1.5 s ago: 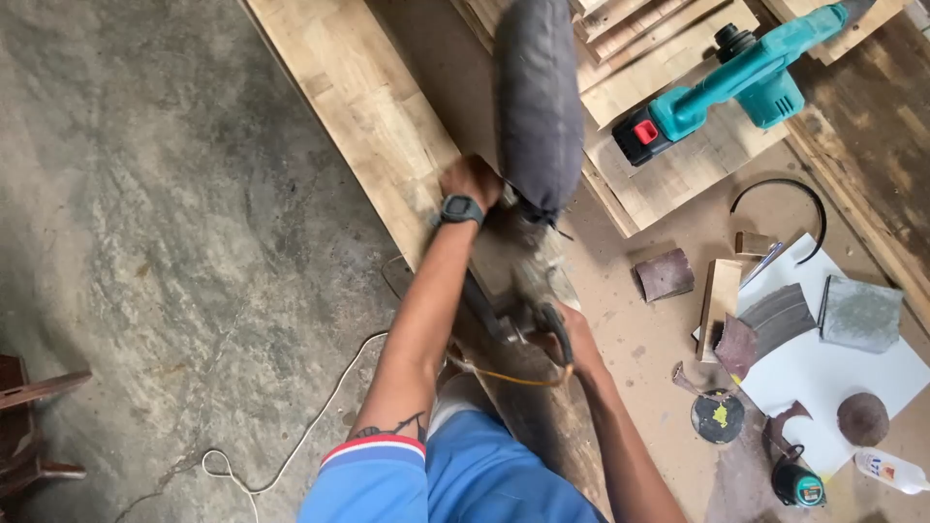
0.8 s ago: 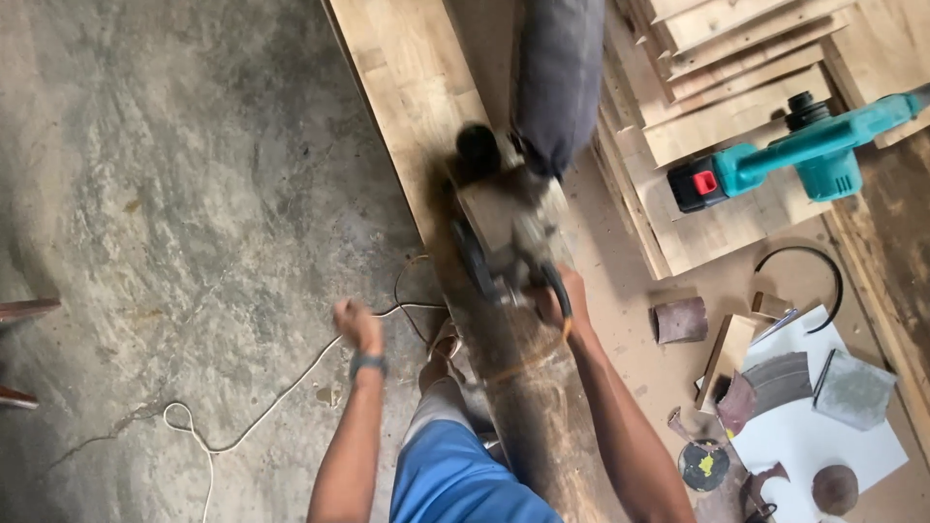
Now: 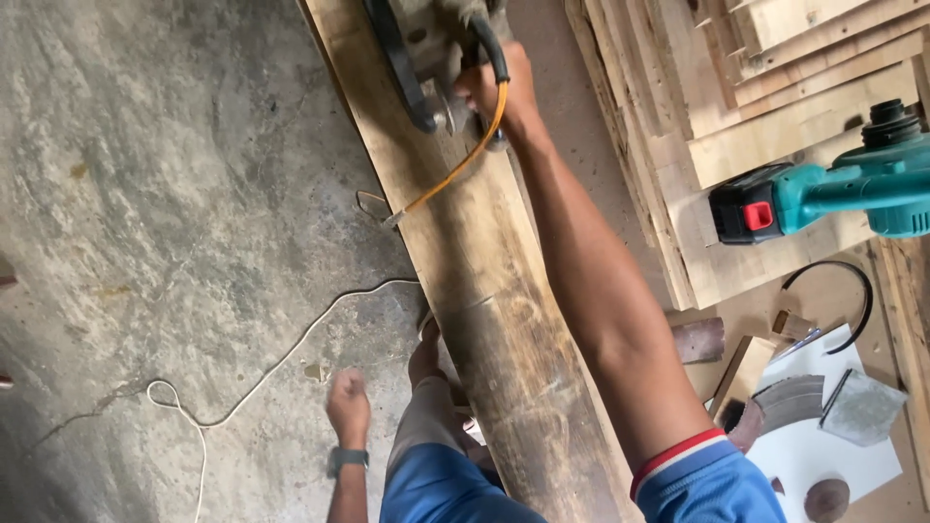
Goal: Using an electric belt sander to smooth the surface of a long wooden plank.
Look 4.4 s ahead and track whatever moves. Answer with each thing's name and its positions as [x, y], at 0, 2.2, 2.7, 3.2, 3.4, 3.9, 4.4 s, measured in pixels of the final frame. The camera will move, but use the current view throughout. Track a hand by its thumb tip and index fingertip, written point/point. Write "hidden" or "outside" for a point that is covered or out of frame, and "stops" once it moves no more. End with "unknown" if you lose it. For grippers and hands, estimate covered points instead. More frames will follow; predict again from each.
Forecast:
belt sander with gray dust bag: [436, 32] outside outside [480, 74] [490, 112] [521, 193] [541, 271]
right hand: [462, 84]/[462, 89] [462, 85]/[467, 71] [479, 98]/[487, 86] [498, 168]/[509, 155] [509, 197]/[522, 192] [525, 278]/[532, 265] [537, 350]/[548, 340]

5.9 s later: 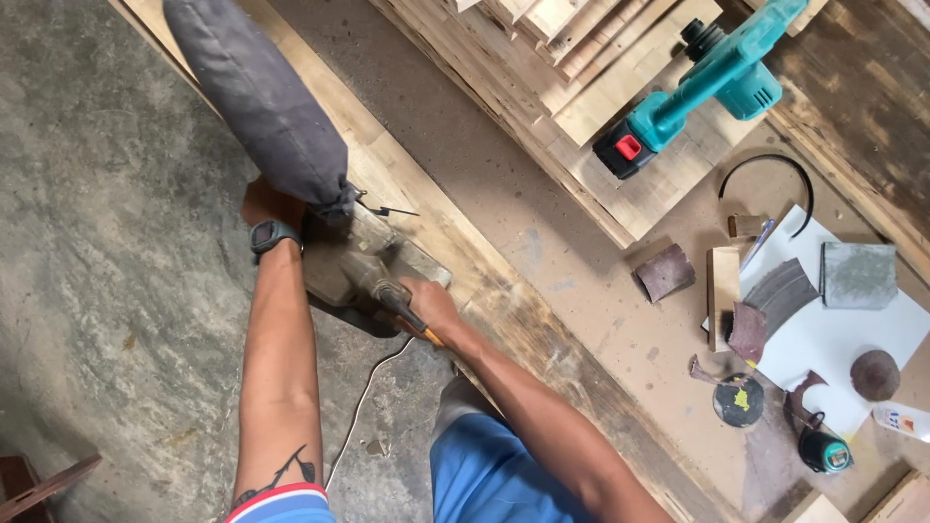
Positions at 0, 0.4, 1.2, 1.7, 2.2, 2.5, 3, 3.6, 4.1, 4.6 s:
belt sander with gray dust bag: [356, 257] [348, 238] [415, 187] [416, 181] [354, 196] [323, 217] [308, 199] [312, 137] [339, 120] [363, 131]
left hand: [292, 181]/[285, 186] [281, 155]/[280, 159] [371, 110]/[359, 109] [368, 97]/[356, 104] [289, 115]/[284, 120] [251, 134]/[251, 141] [230, 121]/[230, 130] [249, 73]/[240, 81] [278, 39]/[264, 44] [314, 56]/[297, 64]
right hand: [392, 326]/[396, 300] [386, 281]/[384, 274] [434, 248]/[440, 237] [431, 244]/[439, 232] [392, 261]/[389, 237] [366, 265]/[362, 242] [354, 251]/[350, 231] [339, 188]/[348, 172] [367, 169]/[374, 156] [386, 188]/[390, 171]

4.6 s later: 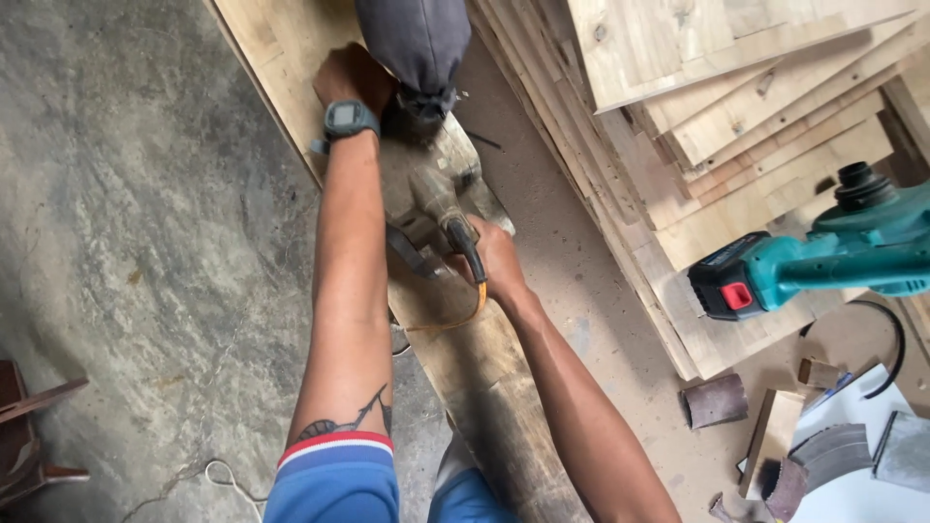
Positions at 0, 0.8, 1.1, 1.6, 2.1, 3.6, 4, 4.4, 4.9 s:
belt sander with gray dust bag: [429, 177] [496, 299] [530, 348] [536, 408] [449, 296] [562, 475] [505, 414] [403, 297] [394, 310]
left hand: [393, 72]/[371, 77] [458, 184]/[452, 190] [491, 228]/[487, 234] [408, 371]/[393, 357] [458, 496]/[462, 482] [515, 418]/[506, 384] [482, 318]/[470, 289] [389, 305]/[364, 261] [383, 301]/[366, 264]
right hand: [442, 256]/[449, 236] [499, 378]/[513, 365] [530, 427]/[546, 416] [554, 493]/[566, 499] [477, 362]/[490, 368] outside [502, 498]/[516, 482] [426, 362]/[433, 344] [413, 385]/[423, 364]

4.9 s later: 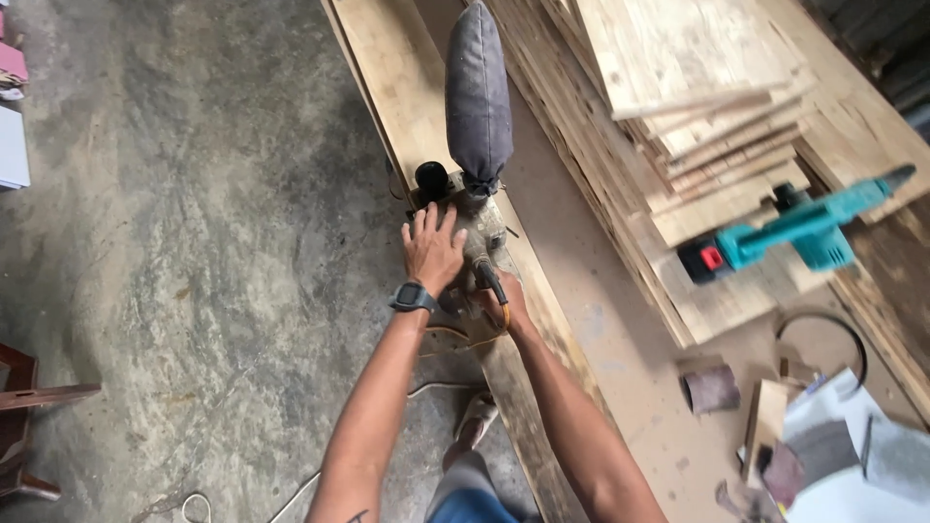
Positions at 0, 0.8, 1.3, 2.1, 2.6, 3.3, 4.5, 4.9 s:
belt sander with gray dust bag: [469, 240] [522, 378] [461, 250] [497, 313] [522, 355] [444, 225] [427, 164] [450, 236]
left hand: [464, 231]/[454, 208] [507, 291]/[495, 295] [391, 295]/[384, 282] [383, 457]/[377, 446] [516, 290]/[505, 257] [432, 162]/[426, 160] [418, 102]/[402, 114] [425, 154]/[425, 157]
right hand: [475, 297]/[481, 290] [534, 458]/[540, 434] [485, 301]/[485, 296] [508, 368]/[516, 364] [530, 430]/[538, 424] [455, 273]/[461, 265] [435, 195]/[444, 200] [467, 295]/[474, 276]

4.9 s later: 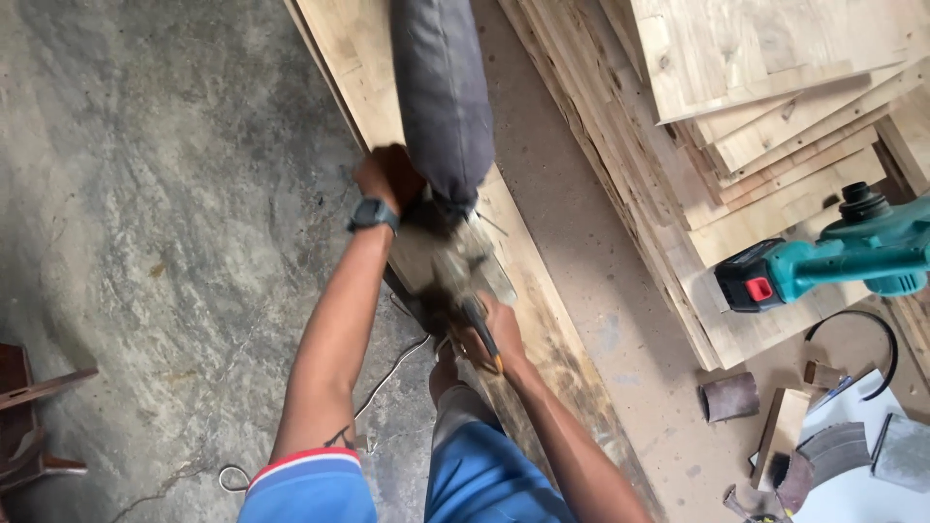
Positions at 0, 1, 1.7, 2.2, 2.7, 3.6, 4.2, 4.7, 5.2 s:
belt sander with gray dust bag: [443, 261] [389, 146] [397, 153] [459, 265] [486, 332] [382, 113] [385, 122] [415, 183] [460, 265]
left hand: [403, 160]/[403, 162] [352, 67]/[341, 68] [361, 65]/[349, 67] [417, 178]/[418, 177] [458, 240]/[451, 244] [354, 42]/[323, 10] [354, 54]/[335, 23] [385, 113]/[373, 85] [433, 183]/[416, 156]
right hand: [468, 328]/[475, 300] [409, 216]/[412, 197] [418, 218]/[420, 198] [477, 334]/[488, 317] [496, 394]/[505, 373] [406, 176]/[411, 170] [410, 192]/[415, 182] [432, 248]/[438, 238] [481, 321]/[484, 306]

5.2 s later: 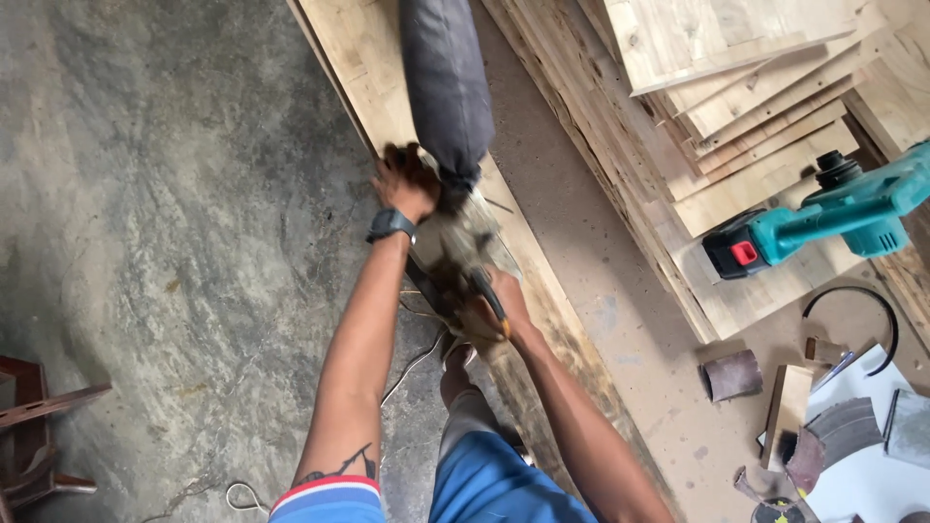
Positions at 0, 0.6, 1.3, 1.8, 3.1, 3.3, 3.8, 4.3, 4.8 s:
belt sander with gray dust bag: [455, 244] [482, 301] [392, 121] [363, 80] [508, 329] [505, 327] [400, 169] [339, 80] [404, 173]
left hand: [427, 167]/[411, 143] [452, 219]/[446, 211] [372, 58]/[354, 36] [342, 29]/[342, 26] [497, 279]/[486, 264] [496, 284]/[481, 265] [377, 423]/[372, 417] [387, 508]/[383, 505] [343, 307]/[343, 296]
right hand: [476, 298]/[479, 285] [496, 368]/[503, 342] [413, 170]/[414, 172] [374, 128]/[388, 134] [512, 388]/[516, 359] [511, 393]/[515, 377] [430, 221]/[441, 225] [374, 139]/[383, 135] [429, 229]/[436, 236]

